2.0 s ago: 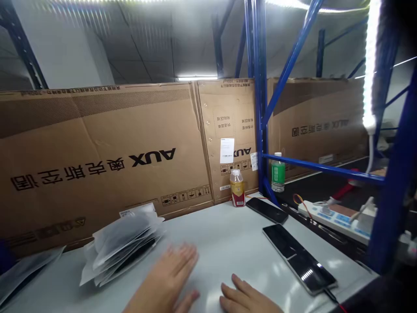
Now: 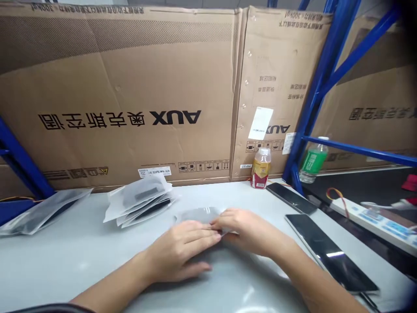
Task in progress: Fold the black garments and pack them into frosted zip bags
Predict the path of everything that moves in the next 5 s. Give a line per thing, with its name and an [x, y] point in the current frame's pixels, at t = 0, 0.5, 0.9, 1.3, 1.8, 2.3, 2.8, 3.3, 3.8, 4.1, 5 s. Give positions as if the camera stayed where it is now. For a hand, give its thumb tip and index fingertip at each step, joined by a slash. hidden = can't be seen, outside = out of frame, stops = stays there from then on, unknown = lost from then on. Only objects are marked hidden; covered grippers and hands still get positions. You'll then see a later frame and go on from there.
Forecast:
frosted zip bag: [199, 217] [208, 214] [205, 216] [205, 210] [205, 216] [209, 231] [196, 211] [186, 214] hidden hidden [216, 196]
black garment: hidden hidden hidden [204, 214] [209, 224] [224, 238] [246, 203] [234, 219] [283, 186] [263, 204] [242, 237]
left hand: [210, 266]/[222, 237] [199, 238]/[201, 241] [191, 230]/[201, 234] [180, 212]/[186, 216] [189, 227]/[188, 231] [201, 231]/[205, 237] [202, 215]/[207, 216] [191, 212]/[204, 212] unknown
right hand: [224, 232]/[212, 227] [204, 243]/[204, 239] [212, 225]/[207, 229] [237, 201]/[232, 207] [216, 228]/[210, 216] [235, 230]/[224, 228] [256, 197]/[238, 190] [234, 227]/[221, 214] [257, 190]/[269, 188] [239, 216]/[237, 207] [264, 240]/[269, 239]

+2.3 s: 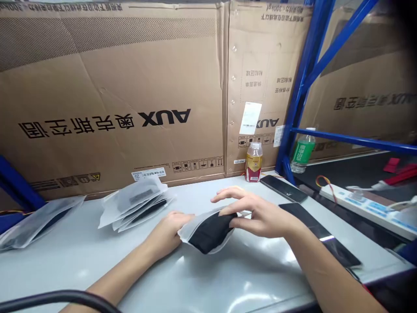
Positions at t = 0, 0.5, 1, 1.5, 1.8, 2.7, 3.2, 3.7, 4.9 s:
frosted zip bag: [203, 228] [191, 210] [182, 213] hidden hidden [211, 193] stops
black garment: [212, 232] [230, 197] [220, 213] [258, 178] [243, 196] [230, 230] [220, 242] [227, 261] [211, 263]
frosted zip bag: [132, 198] [132, 198] [132, 198] [132, 198] [132, 198] [132, 198] [132, 198] [132, 198] [147, 189]
left hand: [196, 228]/[201, 234] [196, 213]/[201, 214] [185, 211]/[198, 210] unknown
right hand: [227, 224]/[216, 223] [244, 191]/[228, 186] [225, 221]/[212, 211] [245, 185]/[257, 182] [230, 211]/[228, 202] [256, 232]/[261, 230] [280, 273]/[264, 272] [259, 213]/[254, 205] [241, 272]/[230, 235]

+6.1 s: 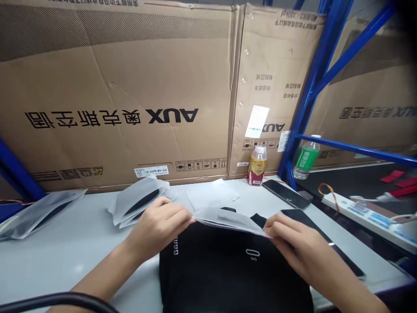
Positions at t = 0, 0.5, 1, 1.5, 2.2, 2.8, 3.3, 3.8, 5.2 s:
frosted zip bag: [228, 221] [223, 234] [201, 184] [217, 190] stops
black garment: [228, 224] [233, 246] [271, 241] [317, 235] [282, 236] [242, 250] [239, 261] [236, 261] [242, 280]
frosted zip bag: [137, 198] [137, 198] [137, 198] [137, 198] [137, 198] [137, 198] [137, 198] [137, 198] [148, 192]
left hand: [190, 216]/[188, 223] [208, 248]/[209, 250] [197, 185]/[199, 184] [211, 208]/[210, 202] [236, 226]/[239, 237] [195, 292]/[212, 266] [200, 227]/[205, 220] [202, 218]/[208, 212] [147, 202]/[158, 191]
right hand: [269, 235]/[269, 245] [242, 245]/[233, 242] unknown

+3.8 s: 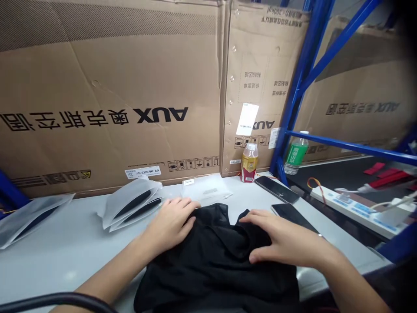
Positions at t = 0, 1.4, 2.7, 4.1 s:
black garment: [218, 259] [224, 277] stops
frosted zip bag: [130, 201] [137, 194] [214, 220] [218, 186]
black garment: hidden hidden [223, 230] [282, 183]
left hand: [193, 217]/[199, 211] [138, 204]/[149, 192] [197, 236]/[213, 226] [210, 191]/[220, 176]
right hand: [253, 252]/[243, 229] [234, 257]/[224, 227] [227, 233]/[227, 242] [308, 185]/[306, 187]

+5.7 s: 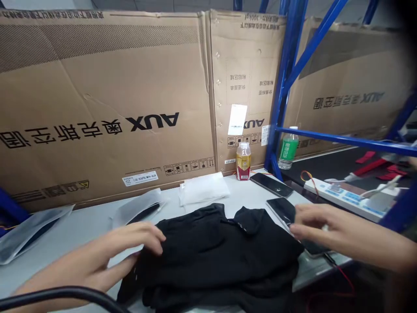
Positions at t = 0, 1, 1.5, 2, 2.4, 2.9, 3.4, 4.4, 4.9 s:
black garment: [218, 252] [222, 257] [230, 255] [217, 259] [216, 263] [206, 261] stops
frosted zip bag: [137, 210] [137, 210] [137, 210] [137, 210] [137, 210] [153, 196] [153, 184] [209, 223] [219, 219]
black garment: [143, 213] [143, 213] [143, 213] [143, 213] [143, 213] [148, 202] [154, 190] [213, 233] [221, 224]
left hand: [139, 245]/[161, 243] [193, 235]/[192, 236] [193, 285]/[198, 261] [188, 253]/[171, 264] [200, 235]/[201, 219] [151, 216]/[161, 201] [131, 199]/[143, 183] [178, 236]/[199, 227] [227, 245]/[225, 252]
right hand: [263, 232]/[259, 226] [254, 279]/[243, 258] [250, 229]/[244, 223] [240, 247]/[228, 234] [234, 265]/[222, 235] [209, 274]/[209, 234] [223, 246]/[212, 210] [240, 234]/[230, 231] [256, 237]/[251, 243]

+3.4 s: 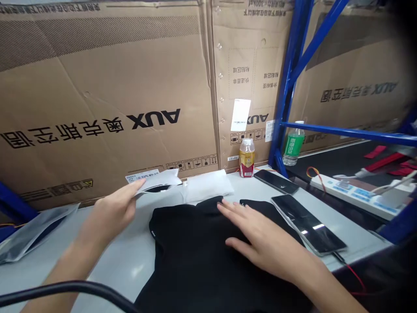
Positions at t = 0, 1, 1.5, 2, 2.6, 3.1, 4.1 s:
frosted zip bag: [156, 181] [213, 221] [226, 217] [228, 228] [223, 219] [220, 214] [216, 182]
black garment: [157, 187] [219, 231] [226, 223] [226, 232] [225, 234] [223, 226] [278, 179]
left hand: [134, 196]/[146, 180] [183, 233]/[203, 224] [234, 244]/[232, 251] [169, 265]/[169, 275] [205, 243]/[220, 221] [208, 233]/[222, 224] [206, 181]/[215, 173]
right hand: [228, 244]/[217, 208] [246, 232]/[237, 229] [263, 236]/[258, 241] [278, 227]/[270, 232] [240, 222]/[226, 226] [234, 231]/[230, 228] [298, 177]/[294, 173]

